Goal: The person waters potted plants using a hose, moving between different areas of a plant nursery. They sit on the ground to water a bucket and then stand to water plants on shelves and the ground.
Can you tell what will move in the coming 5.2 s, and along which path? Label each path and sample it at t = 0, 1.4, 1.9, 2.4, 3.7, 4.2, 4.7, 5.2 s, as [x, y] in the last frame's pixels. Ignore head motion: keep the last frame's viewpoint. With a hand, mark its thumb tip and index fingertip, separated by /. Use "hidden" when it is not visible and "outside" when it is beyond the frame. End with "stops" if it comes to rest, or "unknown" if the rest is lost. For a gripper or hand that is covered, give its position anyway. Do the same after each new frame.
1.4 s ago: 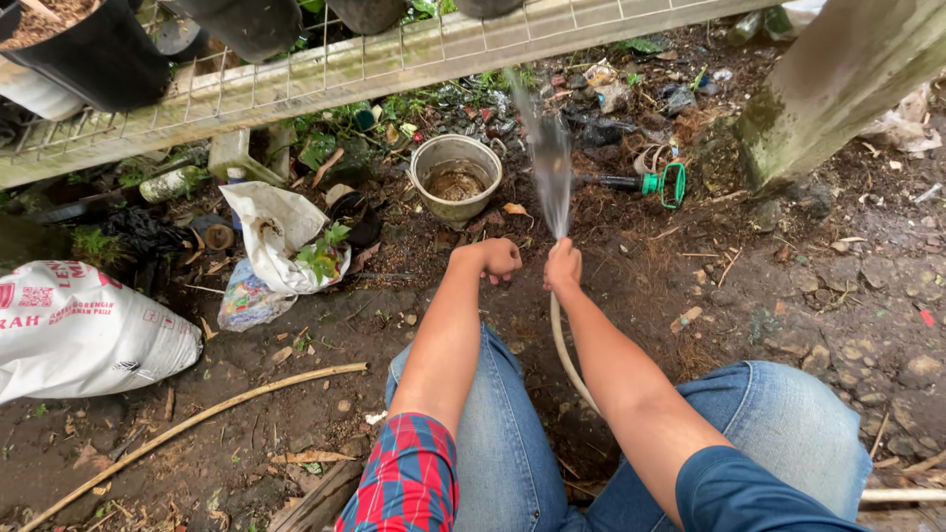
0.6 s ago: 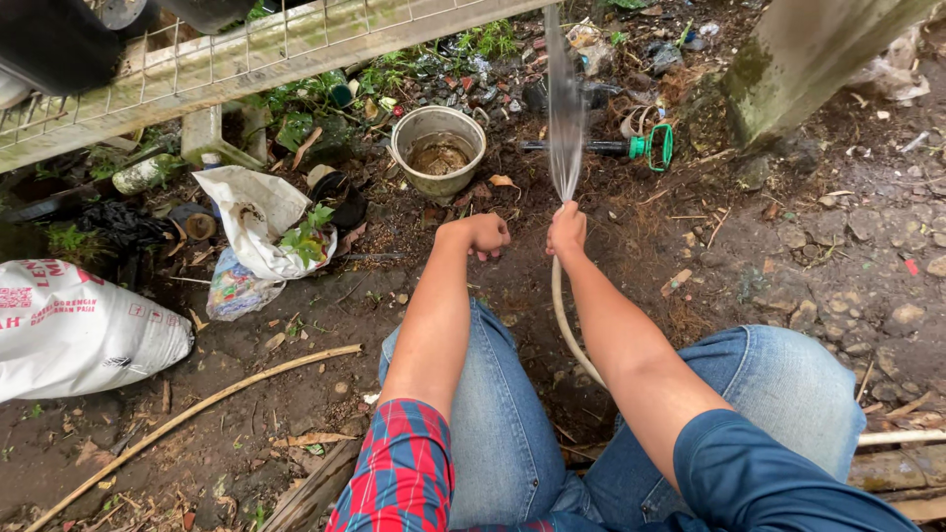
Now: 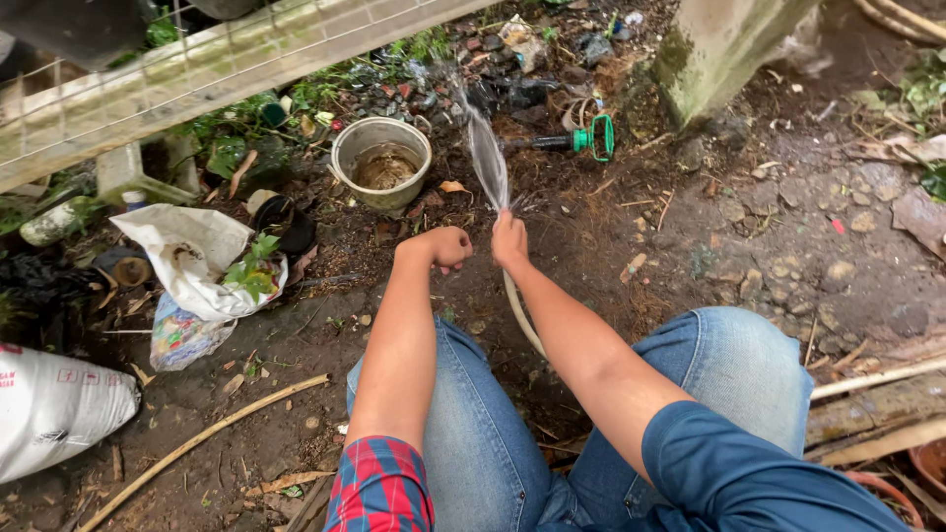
beige garden hose: [522, 319] [667, 270] outside outside hidden hidden hidden hidden
left hand: [466, 254]/[467, 256] [481, 253]/[491, 252] [550, 381]/[564, 392] outside outside outside outside outside
right hand: [508, 207]/[496, 235] [673, 136]/[663, 181] outside unknown

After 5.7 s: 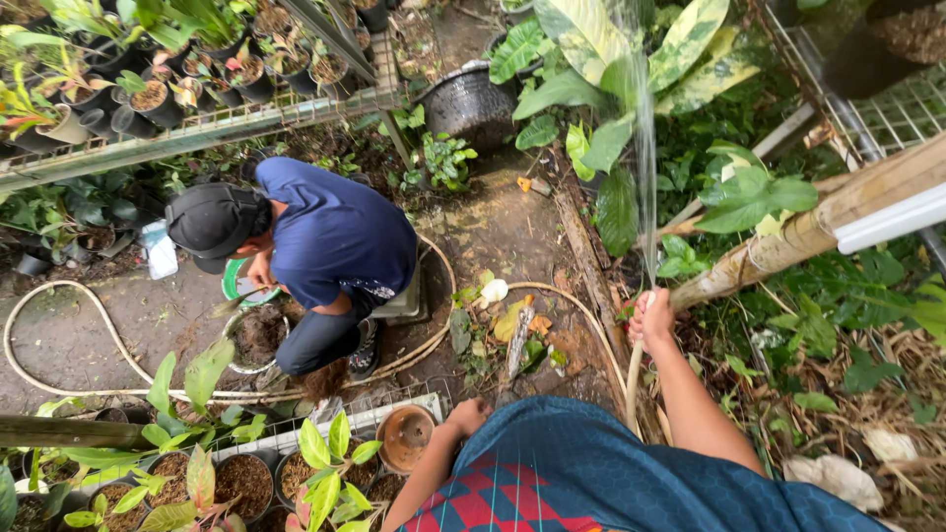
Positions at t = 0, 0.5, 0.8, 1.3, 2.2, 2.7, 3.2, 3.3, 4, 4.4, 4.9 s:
beige garden hose: [631, 387] [623, 375] [611, 371] [610, 373] [637, 347] [655, 357] [659, 335] [654, 328] [588, 241] [550, 196] [556, 278]
left hand: [495, 408]/[493, 408] [489, 406]/[487, 406] [477, 402]/[479, 403] [478, 403]/[477, 401] [490, 405]/[492, 408] [505, 400]/[503, 403] [516, 382]/[512, 383] [514, 381]/[511, 382] [615, 297]/[596, 284] [535, 244]/[528, 239] [551, 331]/[543, 330]
right hand: [658, 287]/[646, 308] [650, 268]/[638, 287] [626, 262]/[617, 283] [627, 270]/[618, 292] [639, 252]/[634, 270] [668, 275]/[660, 289] [679, 251]/[670, 263] [676, 242]/[667, 256] [627, 91]/[609, 117] [669, 38]/[641, 62] [607, 154]/[594, 174]

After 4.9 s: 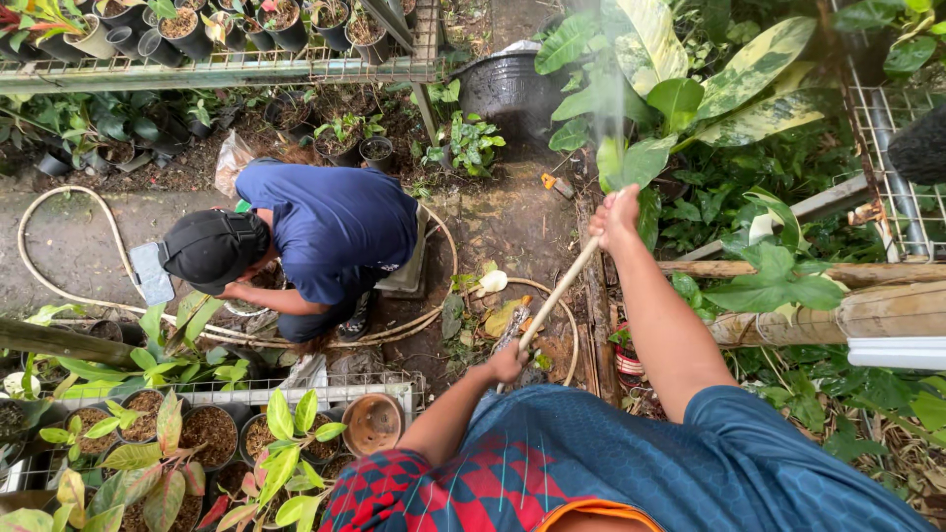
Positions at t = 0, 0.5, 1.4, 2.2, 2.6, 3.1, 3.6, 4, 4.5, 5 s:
beige garden hose: [550, 303] [547, 315] [542, 310] [535, 308] [536, 315] [543, 320] [547, 323] [551, 336] [543, 308] [514, 281]
left hand: [534, 353]/[527, 349] [533, 373]/[530, 362] [523, 366]/[516, 356] [519, 374]/[513, 366] [518, 377]/[513, 368] [521, 373]/[517, 365] [520, 371]/[517, 352] [511, 374]/[511, 362] [498, 384]/[500, 376] [463, 380]/[463, 372]
right hand: [632, 188]/[613, 207] [621, 197]/[606, 215] [626, 204]/[608, 220] [593, 209]/[577, 229] [590, 210]/[576, 232] [621, 218]/[607, 236] [629, 216]/[614, 235] [665, 217]/[647, 236] [661, 190]/[637, 210] [606, 159]/[585, 179]

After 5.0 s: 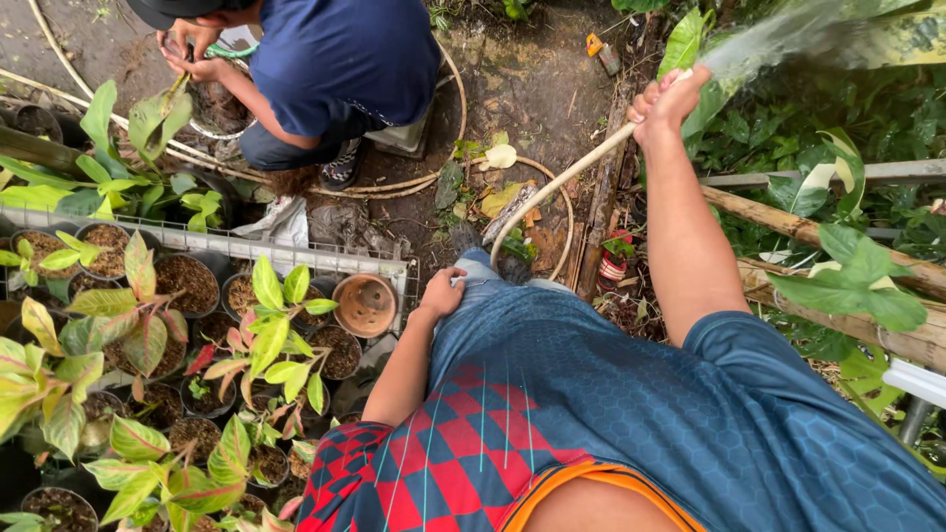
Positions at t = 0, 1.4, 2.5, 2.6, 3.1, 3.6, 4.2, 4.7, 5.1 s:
beige garden hose: [544, 192] [604, 56] outside outside outside outside outside outside outside
left hand: [463, 282]/[464, 273] [492, 148]/[486, 140] [529, 100]/[513, 112] [513, 74]/[501, 86] outside [562, 42]/[555, 52] [597, 12]/[584, 29] [596, 11]/[581, 26] [603, 2]/[590, 17]
right hand: [707, 67]/[671, 87] outside outside outside outside outside outside outside outside

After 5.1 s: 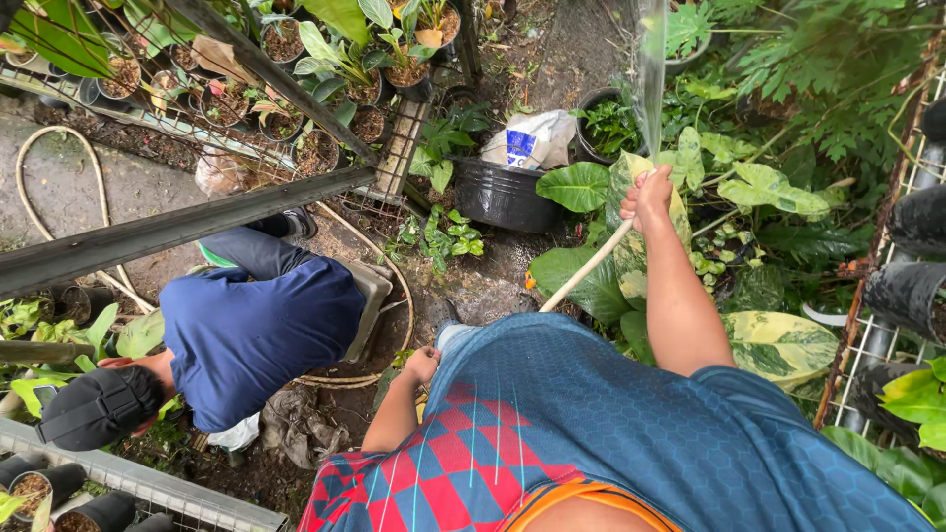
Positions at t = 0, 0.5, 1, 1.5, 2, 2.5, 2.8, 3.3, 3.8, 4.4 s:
beige garden hose: [576, 276] [575, 280] [580, 280] [581, 278] [581, 276] [572, 275] [573, 274] [570, 270] [565, 270] [558, 266]
right hand: [664, 166]/[643, 184] [637, 158]/[620, 182] [627, 156]/[614, 182] [676, 175]/[652, 193] [687, 189]/[665, 203] [668, 179]/[643, 196] [660, 173]/[640, 189] [661, 172]/[640, 188] [654, 171]/[634, 186] [652, 176]/[634, 189]

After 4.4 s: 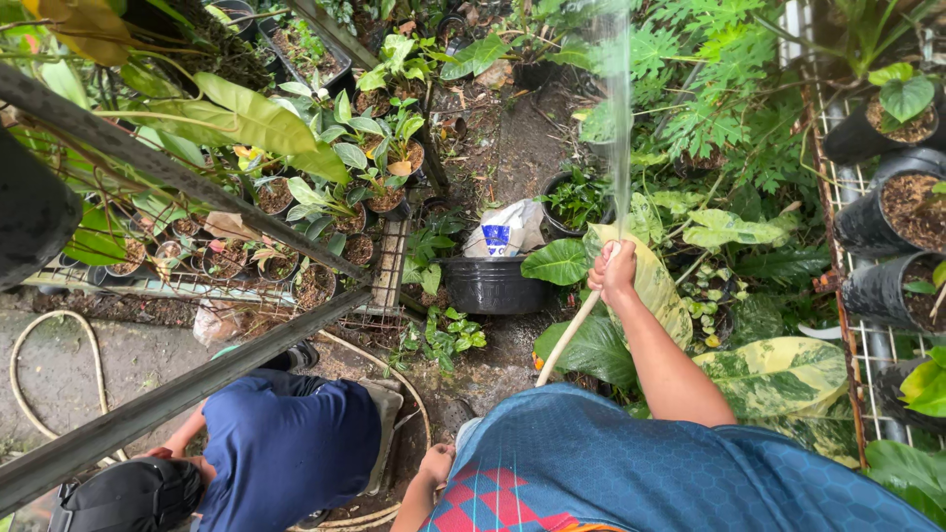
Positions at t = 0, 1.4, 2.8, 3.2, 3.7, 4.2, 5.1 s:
beige garden hose: [563, 340] [565, 339] [550, 347] [553, 352] [560, 347] [536, 334] [512, 346]
left hand: [457, 442]/[457, 446] [456, 435]/[457, 438] [444, 450]/[444, 455] [447, 443]/[447, 448] [459, 478]/[461, 483] [460, 475]/[461, 471] [431, 464]/[431, 462]
right hand: [622, 241]/[610, 256] [641, 261]/[622, 273] [610, 266]/[593, 278] [622, 265]/[602, 282] [625, 269]/[622, 265] [567, 250]/[578, 237] [532, 258]/[539, 244]

